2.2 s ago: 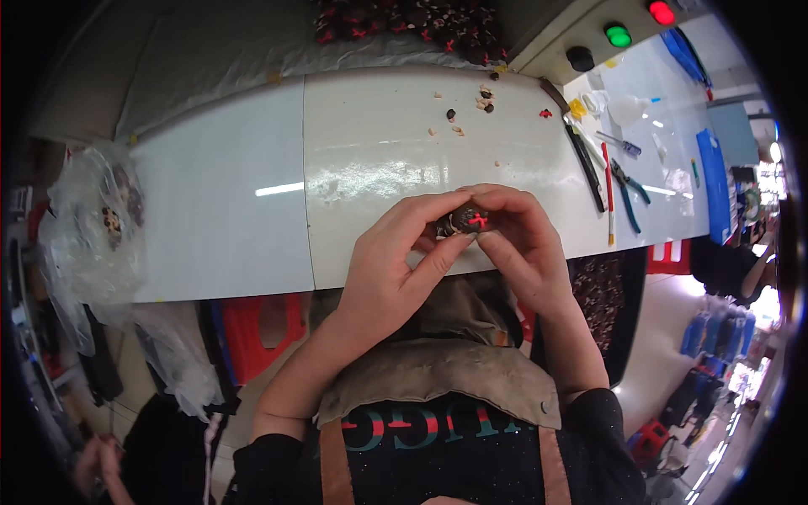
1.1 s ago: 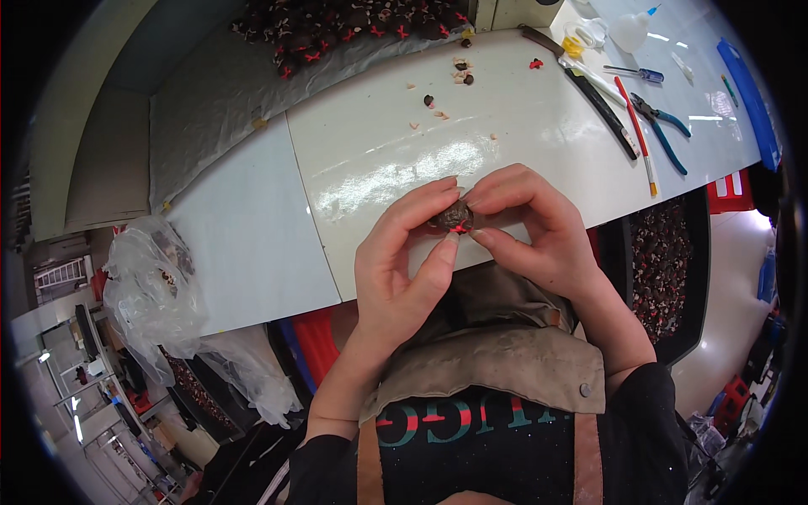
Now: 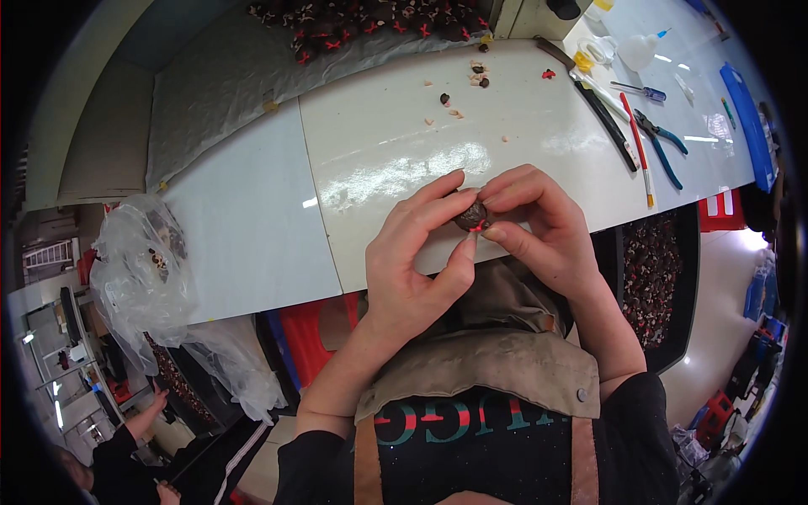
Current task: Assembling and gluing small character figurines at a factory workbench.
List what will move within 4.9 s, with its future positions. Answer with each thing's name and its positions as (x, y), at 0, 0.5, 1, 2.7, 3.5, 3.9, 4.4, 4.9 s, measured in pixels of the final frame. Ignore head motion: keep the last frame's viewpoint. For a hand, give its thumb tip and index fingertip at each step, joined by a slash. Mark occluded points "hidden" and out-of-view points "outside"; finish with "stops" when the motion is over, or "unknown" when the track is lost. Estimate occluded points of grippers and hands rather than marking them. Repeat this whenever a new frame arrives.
brown figurine with red bow: (471, 216) (477, 199) (469, 198) (469, 211) hidden hidden hidden hidden
left hand: (465, 243)/(467, 195) (466, 238)/(461, 180) (465, 235)/(450, 175) (472, 241)/(463, 188) (408, 429)/(436, 408) outside outside (326, 35)/(314, 18)
right hand: (490, 233)/(496, 206) (507, 198)/(498, 176) (500, 204)/(500, 185) (499, 206)/(495, 184) (212, 383)/(176, 335) (627, 201)/(630, 192) (585, 237)/(580, 230) (504, 197)/(494, 188)

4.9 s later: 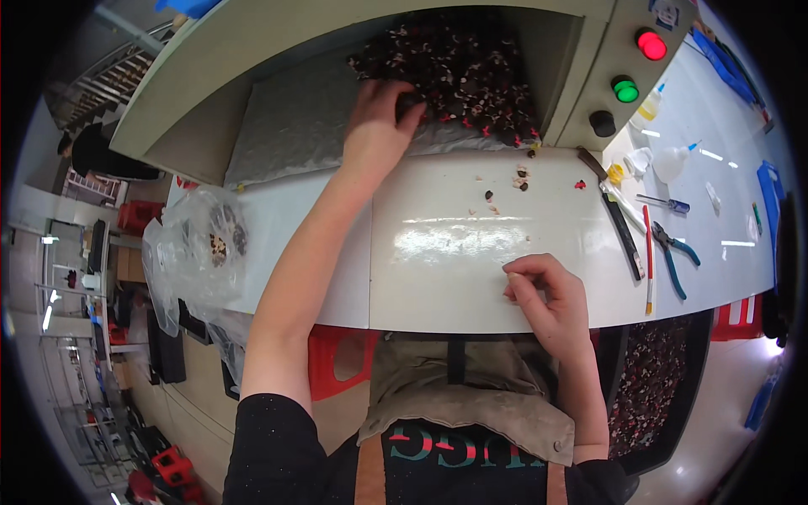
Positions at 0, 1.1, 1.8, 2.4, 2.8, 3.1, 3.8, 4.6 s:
brown figurine with red bow: (407, 105) (479, 285) stops
left hand: (415, 110)/(408, 91) (458, 263)/(481, 258) (456, 266)/(483, 263) (458, 287)/(483, 254) (456, 290)/(484, 256) (466, 294)/(488, 261) (457, 284)/(481, 257) (468, 291)/(485, 262)
right hand: (518, 279)/(512, 271) (493, 307)/(501, 288) (495, 302)/(499, 290) (493, 310)/(498, 299) (490, 310)/(497, 292) (488, 309)/(497, 292) (488, 312)/(508, 291) (484, 314)/(501, 293)

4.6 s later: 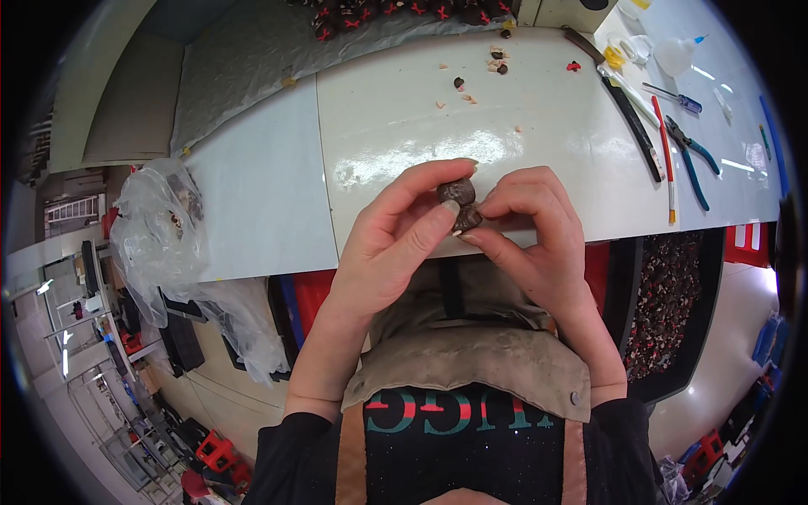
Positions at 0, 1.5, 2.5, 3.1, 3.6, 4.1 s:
brown figurine with red bow: (460, 205) (471, 217) (473, 223) (484, 220) (472, 217) (477, 219)
white glue bottle with blue nozzle: (674, 56) (674, 56) (674, 56) (674, 56) (714, 83) (607, 242)
left hand: (445, 207)/(463, 165) (457, 229)/(480, 167) (474, 253)/(477, 171) (492, 257)/(490, 179) (481, 257)/(476, 172) (487, 259)/(487, 176)
right hand: (474, 234)/(492, 204) (478, 233)/(505, 193) (496, 231)/(490, 193) (699, 63)/(716, 66) (706, 74)/(705, 76) (586, 292)/(617, 221)

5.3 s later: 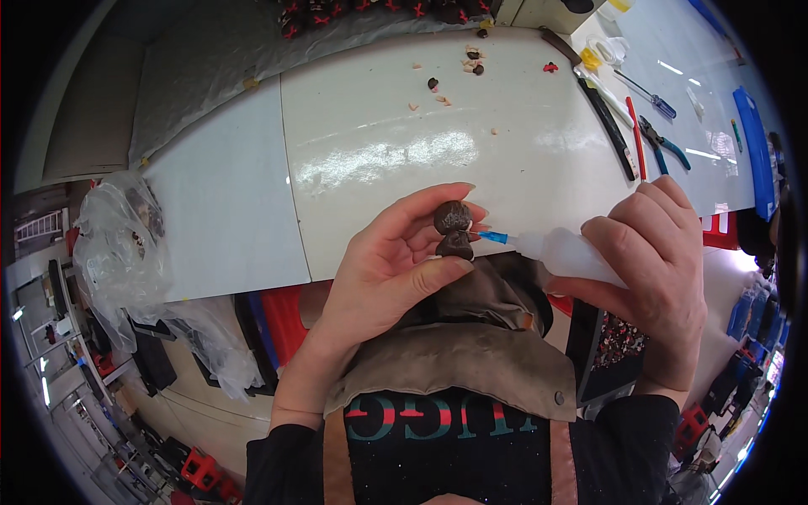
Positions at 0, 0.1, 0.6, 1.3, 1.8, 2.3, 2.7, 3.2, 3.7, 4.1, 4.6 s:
brown figurine with red bow: (453, 230) (448, 224) (418, 216) (424, 210) (466, 236) (473, 238) (474, 234) stops
white glue bottle with blue nozzle: (578, 255) (586, 248) (665, 57) (658, 62) stops
left hand: (466, 267)/(461, 183) (461, 263)/(458, 181) (412, 230)/(428, 174) (386, 206)/(446, 183) (446, 232)/(462, 196) (458, 232)/(472, 205) (462, 224)/(477, 202) (460, 215)/(477, 197) (463, 216)/(481, 201) (462, 216)/(484, 202) (460, 212)/(475, 197)
right hand: (564, 299)/(600, 235) (564, 300)/(599, 226) (652, 55)/(655, 51) (578, 177)/(607, 117) (472, 253)/(480, 202) (470, 252)/(483, 208) (466, 249)/(485, 207) stops

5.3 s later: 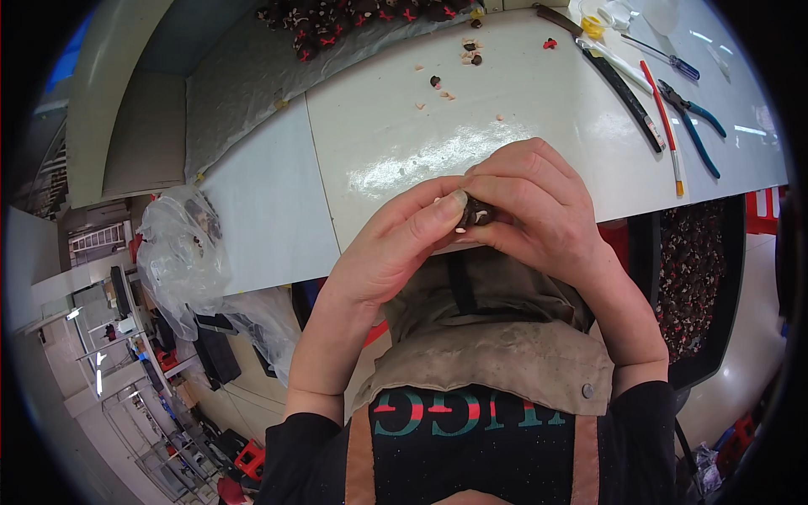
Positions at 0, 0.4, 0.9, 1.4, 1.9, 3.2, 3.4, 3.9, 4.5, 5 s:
brown figurine with red bow: (475, 212) (478, 210) (463, 205) (467, 203) (470, 199) (475, 202) (468, 206) (468, 204) (571, 252) hidden
right hand: (473, 227)/(473, 185) (478, 223)/(477, 183) (478, 225)/(481, 185) (482, 223)/(480, 187) (490, 223)/(485, 189) (472, 236)/(494, 193) (471, 240)/(489, 198) (470, 237)/(486, 197) (566, 284)/(562, 244) (687, 316)/(692, 320)

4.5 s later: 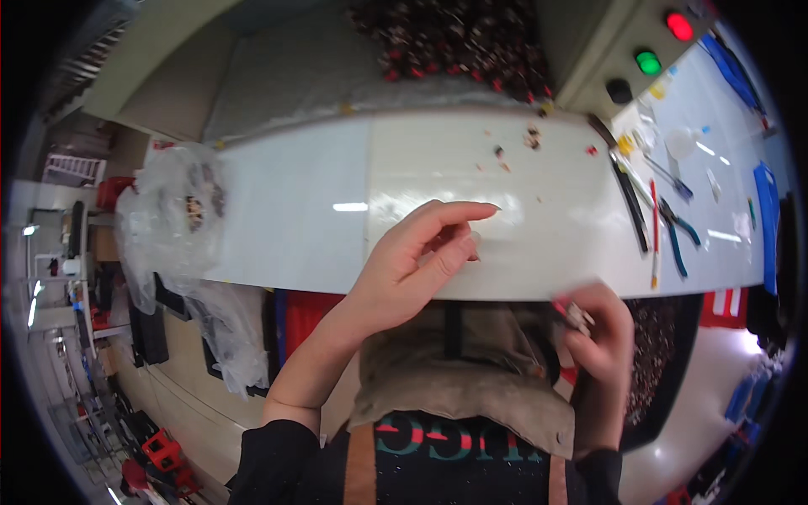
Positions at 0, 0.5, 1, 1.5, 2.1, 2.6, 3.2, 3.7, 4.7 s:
brown figurine with red bow: hidden (363, 20) (366, 57) (503, 251) (500, 258) (504, 254) (505, 254) (503, 252) (498, 251)
left hand: (464, 245)/(484, 214) (374, 18)/(368, 6) (357, 34)/(365, 33) (484, 222)/(506, 214) (485, 235)/(506, 221) (490, 240)/(509, 220) (491, 248)/(508, 222) (488, 245)/(506, 214) (483, 241)/(504, 211)
right hand: (566, 339)/(567, 309) (634, 391)/(638, 394) (584, 341)/(586, 324) (507, 282)/(530, 258) (506, 281)/(524, 264) stops

